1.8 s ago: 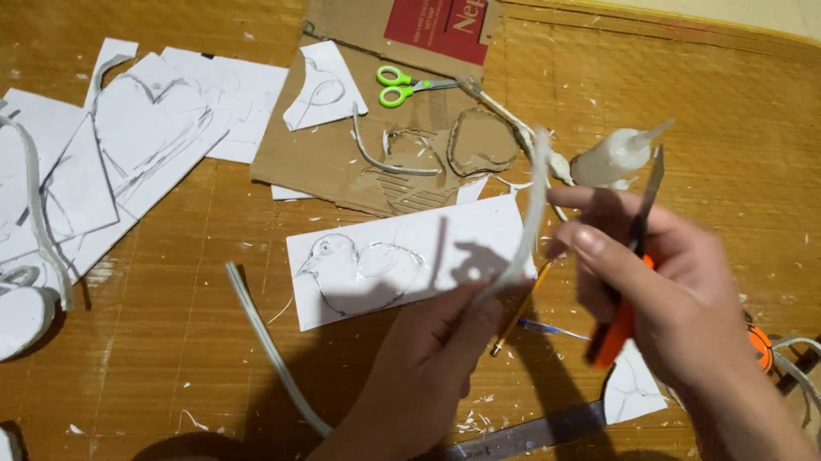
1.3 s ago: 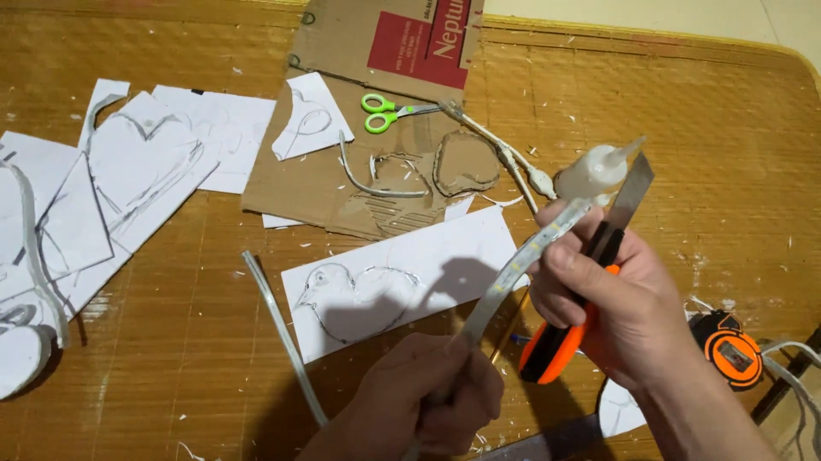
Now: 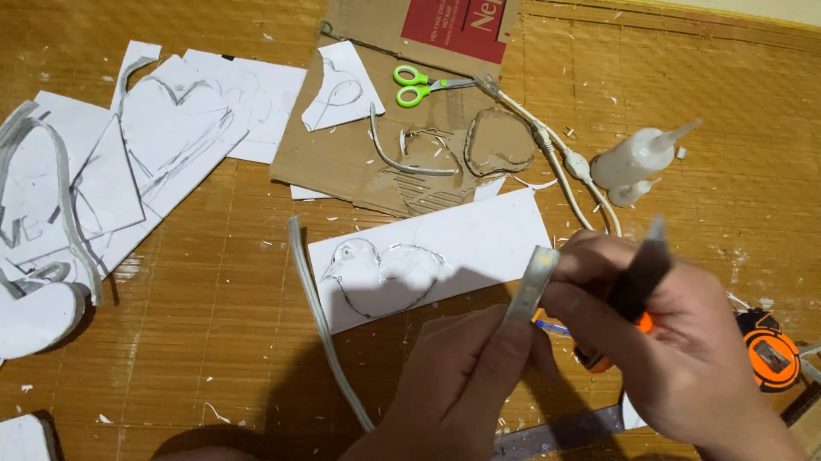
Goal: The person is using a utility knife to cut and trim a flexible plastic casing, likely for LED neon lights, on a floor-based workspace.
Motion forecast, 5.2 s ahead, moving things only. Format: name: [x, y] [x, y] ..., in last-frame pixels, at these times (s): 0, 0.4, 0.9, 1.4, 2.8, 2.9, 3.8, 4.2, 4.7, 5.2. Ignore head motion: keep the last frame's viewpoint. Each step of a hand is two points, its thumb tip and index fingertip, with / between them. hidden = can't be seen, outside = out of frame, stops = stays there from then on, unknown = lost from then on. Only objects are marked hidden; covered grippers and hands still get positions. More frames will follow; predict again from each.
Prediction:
translucent flexible LED strip: [529, 292] [519, 277] [515, 272] [514, 269] [552, 295] [547, 288] [418, 408] [428, 433] [492, 240] [500, 245]
orange and black utility knife: [629, 301] [641, 295] [582, 323] [593, 322] [647, 295] [644, 289] [567, 291] [542, 299] [549, 300] [554, 310]
left hand: [521, 333]/[539, 381] [503, 313]/[527, 342] [480, 299]/[485, 344] [499, 318]/[527, 276] [532, 339]/[557, 263] [527, 326]/[550, 272] [442, 245]/[467, 210] [455, 272]/[491, 252] [475, 288]/[504, 231] [480, 294]/[519, 246]
right hand: [554, 306]/[554, 292] [589, 299]/[591, 324] [538, 340]/[540, 329] [546, 324]/[535, 307] [591, 306]/[582, 278] [602, 284]/[584, 282] [553, 280]/[536, 289] [529, 320]/[501, 286] [526, 312]/[512, 263] [525, 323]/[525, 279]

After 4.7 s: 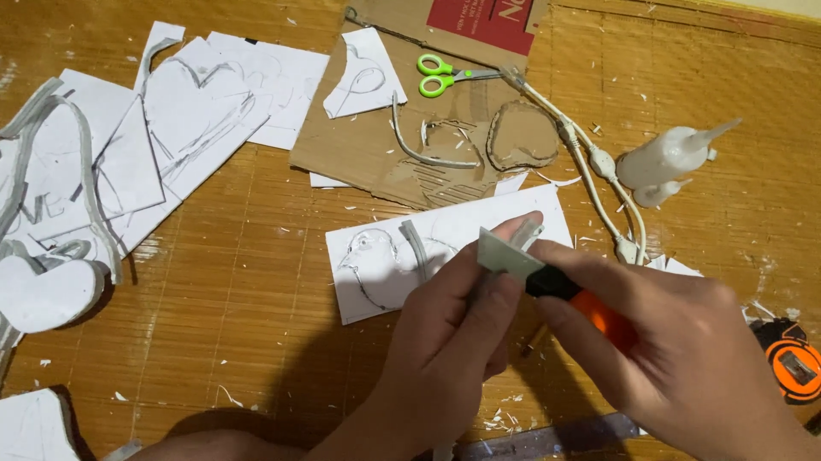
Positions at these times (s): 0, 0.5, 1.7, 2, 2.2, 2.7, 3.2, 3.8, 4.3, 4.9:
left hand: [505, 285]/[534, 227] [512, 291]/[550, 243] [505, 285]/[538, 230] [504, 285]/[538, 234] [508, 285]/[540, 230] [508, 287]/[542, 235] [501, 286]/[529, 310] [503, 284]/[524, 311] [513, 288]/[541, 239] [502, 284]/[538, 289]
right hand: [553, 311]/[539, 260] [551, 323]/[550, 278] [544, 319]/[543, 275] [545, 318]/[538, 271] [549, 319]/[548, 275] [552, 326]/[549, 280] [548, 322]/[545, 274] [550, 320]/[549, 273] [552, 314]/[553, 273] [546, 319]/[538, 278]

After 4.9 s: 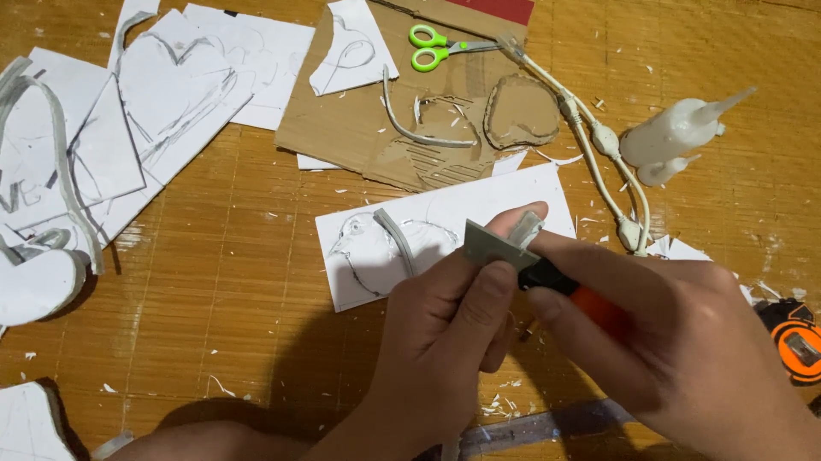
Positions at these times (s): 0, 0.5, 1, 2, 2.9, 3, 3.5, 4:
translucent flexible LED strip: [523, 232] [523, 231] [528, 232] [519, 228] [509, 228] [509, 227] [508, 231] [550, 265]
orange and black utility knife: [571, 292] [570, 291] [574, 291] [563, 286] [550, 284] [550, 284] [653, 253] [655, 257]
left hand: [498, 274]/[537, 279] [498, 270]/[540, 256] [503, 276]/[530, 300] [494, 264]/[531, 226] [485, 258]/[512, 294] [487, 262]/[521, 274] [499, 282]/[522, 200] [536, 324]/[547, 221]
right hand: [546, 310]/[538, 266] [543, 306]/[539, 259] [551, 305]/[549, 262] [541, 303]/[535, 256] [537, 299]/[535, 250] [534, 296]/[534, 249] [594, 281]/[564, 236] [584, 274]/[567, 257]

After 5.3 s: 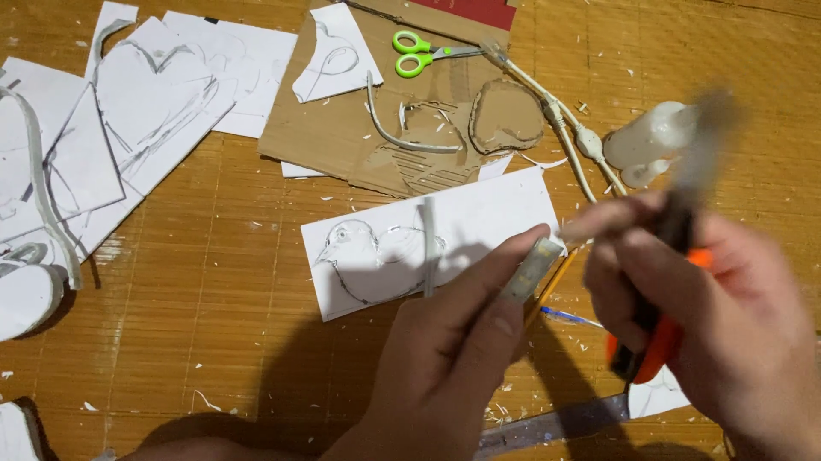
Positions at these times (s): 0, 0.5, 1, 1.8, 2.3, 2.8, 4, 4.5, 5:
translucent flexible LED strip: [531, 271] [402, 236] [415, 232] [449, 213] [488, 375] [495, 373] [493, 379] stops
orange and black utility knife: [667, 256] [599, 296] [574, 302] [561, 305] [551, 308] [535, 308] [550, 308] stops
left hand: [510, 317]/[554, 242] [480, 281]/[512, 241] [477, 280]/[505, 236] [480, 286]/[491, 222] [471, 280]/[487, 247] [460, 277]/[476, 247] [480, 279]/[483, 246] [480, 279]/[482, 246] [481, 273]/[477, 239]
right hand: [634, 248]/[580, 232] [553, 305]/[539, 216] [536, 310]/[516, 218] [525, 314]/[509, 229] [511, 311]/[505, 219] [499, 309]/[494, 222] [516, 310]/[493, 226] stops

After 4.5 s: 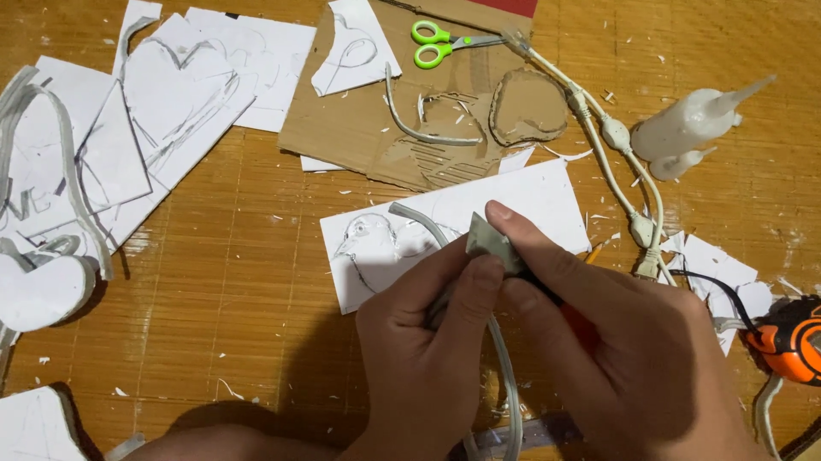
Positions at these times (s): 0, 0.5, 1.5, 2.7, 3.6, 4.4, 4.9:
translucent flexible LED strip: [509, 382] [504, 382] [499, 376] [508, 399] [504, 369] [506, 375] [506, 415]
orange and black utility knife: [564, 311] [564, 306] [560, 305] [556, 289] [546, 285] [549, 285] [551, 279]
left hand: [492, 279]/[496, 245] [494, 273]/[491, 237] [490, 269]/[493, 237] [490, 253]/[507, 250] [485, 254]/[493, 241] [487, 262]/[506, 236] [483, 261]/[495, 241]
right hand: [525, 309]/[505, 231] [529, 309]/[502, 228] [526, 304]/[504, 226] [517, 278]/[510, 215] [513, 293]/[501, 224] [516, 289]/[499, 226] [518, 281]/[498, 233]

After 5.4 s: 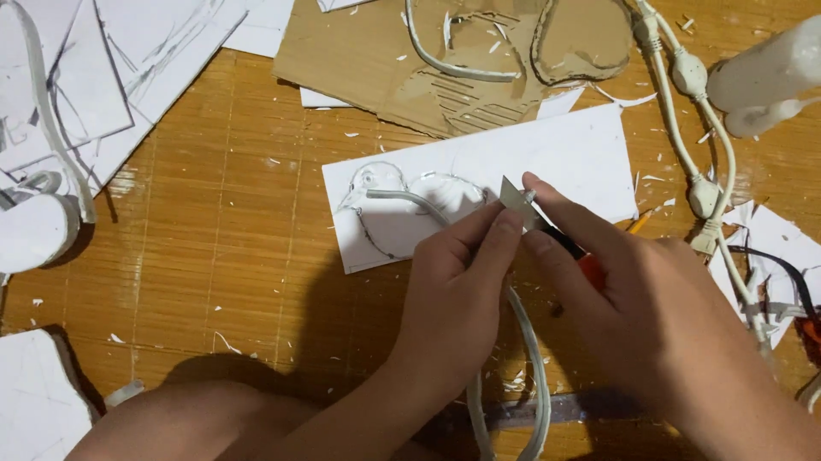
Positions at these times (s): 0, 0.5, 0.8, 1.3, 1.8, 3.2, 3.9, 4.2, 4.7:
translucent flexible LED strip: [541, 416] [540, 426] [550, 427] [549, 444] [553, 436] [481, 381] [481, 381] [481, 381] [427, 425]
orange and black utility knife: [579, 257] [580, 260] [580, 270] [535, 234] [542, 231] [533, 254] [546, 278] [553, 288] [537, 299]
left hand: [510, 223]/[541, 218] [508, 226]/[534, 215] [504, 237]/[531, 227] [499, 235]/[524, 229] [499, 238]/[522, 223] [419, 253]/[376, 187] [420, 310]/[360, 195] [388, 264]/[371, 204] [443, 297]/[465, 278]
right hand: [545, 254]/[538, 199] [543, 259]/[534, 197] [544, 260]/[545, 202] [537, 249]/[518, 203] [556, 249]/[521, 202] [503, 269]/[530, 187] [525, 302]/[525, 203] [547, 327]/[528, 264] [515, 339]/[511, 291]

